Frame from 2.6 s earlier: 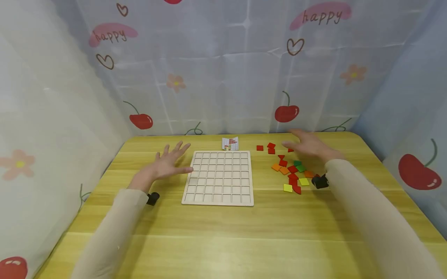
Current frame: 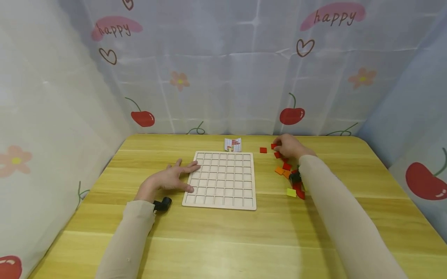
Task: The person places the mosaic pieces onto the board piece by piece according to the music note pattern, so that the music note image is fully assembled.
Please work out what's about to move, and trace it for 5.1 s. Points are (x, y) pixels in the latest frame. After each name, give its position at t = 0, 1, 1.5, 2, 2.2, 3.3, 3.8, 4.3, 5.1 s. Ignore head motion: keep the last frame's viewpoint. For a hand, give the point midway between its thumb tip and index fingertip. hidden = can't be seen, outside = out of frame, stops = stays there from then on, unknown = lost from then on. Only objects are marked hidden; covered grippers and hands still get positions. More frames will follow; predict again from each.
red square tile: (275, 146) (243, 143) (224, 150) (223, 156) stops
right hand: (276, 147) (246, 143) (225, 151) (226, 156) (225, 156) (240, 150) (272, 145) (294, 142) (304, 152)

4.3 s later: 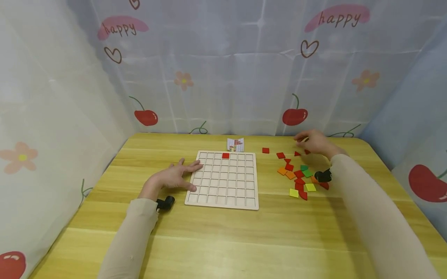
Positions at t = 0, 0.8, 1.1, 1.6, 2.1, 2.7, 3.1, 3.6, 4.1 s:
red triangle tile: (307, 152) (307, 150) (307, 150) (301, 143) (276, 140) (247, 143) (237, 150) (234, 153) (232, 156)
right hand: (297, 143) (307, 153) (308, 152) (299, 145) (274, 142) (245, 144) (235, 152) (234, 156) (233, 155)

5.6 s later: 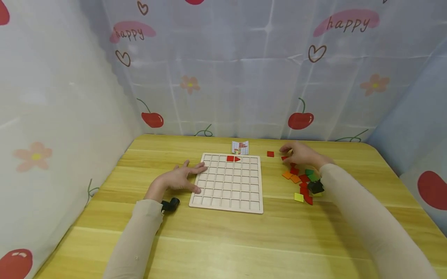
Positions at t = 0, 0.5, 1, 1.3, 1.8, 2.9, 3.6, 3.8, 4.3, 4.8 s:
red square tile: (285, 158) (286, 159) (284, 157) (277, 153) (259, 150) (229, 164) stops
right hand: (282, 157) (285, 158) (284, 157) (278, 152) (260, 150) (229, 162) (231, 164) (231, 164) (246, 161) (271, 157)

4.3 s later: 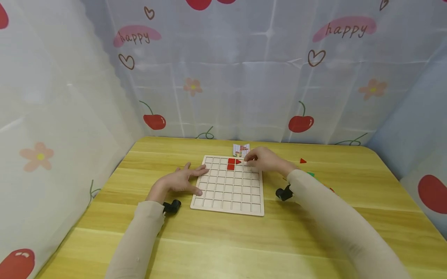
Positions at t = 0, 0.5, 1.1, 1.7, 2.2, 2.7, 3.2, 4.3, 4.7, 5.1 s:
red square tile: (271, 157) (271, 157) (271, 157) (271, 157) (263, 155) (246, 161) (239, 168) stops
right hand: (248, 163) (273, 158) (275, 156) (273, 157) (264, 156) (248, 161) (241, 168) (269, 160) (291, 154) (301, 157)

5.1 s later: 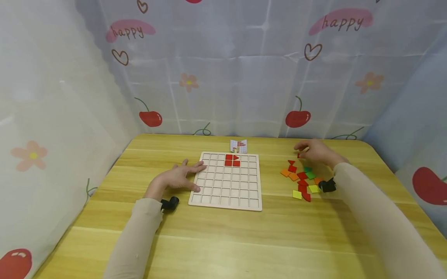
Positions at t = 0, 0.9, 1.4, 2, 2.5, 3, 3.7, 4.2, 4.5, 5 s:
red triangle tile: (299, 156) (299, 154) (280, 153) (253, 161) (244, 163) stops
right hand: (298, 153) (299, 156) (281, 154) (255, 162) (245, 164) (245, 163) (264, 161) (283, 165) (293, 168) (295, 170)

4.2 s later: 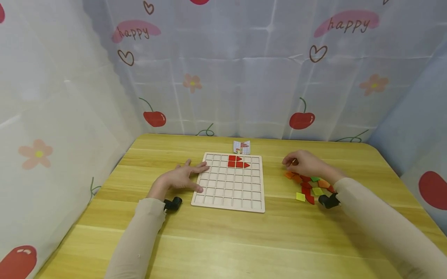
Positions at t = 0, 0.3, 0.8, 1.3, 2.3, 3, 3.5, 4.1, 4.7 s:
red square tile: (295, 171) (295, 171) (295, 171) (294, 170) (279, 165) (239, 168) (231, 170) stops
right hand: (287, 167) (296, 170) (298, 172) (296, 172) (280, 167) (242, 170) (234, 171) (236, 172) (265, 172)

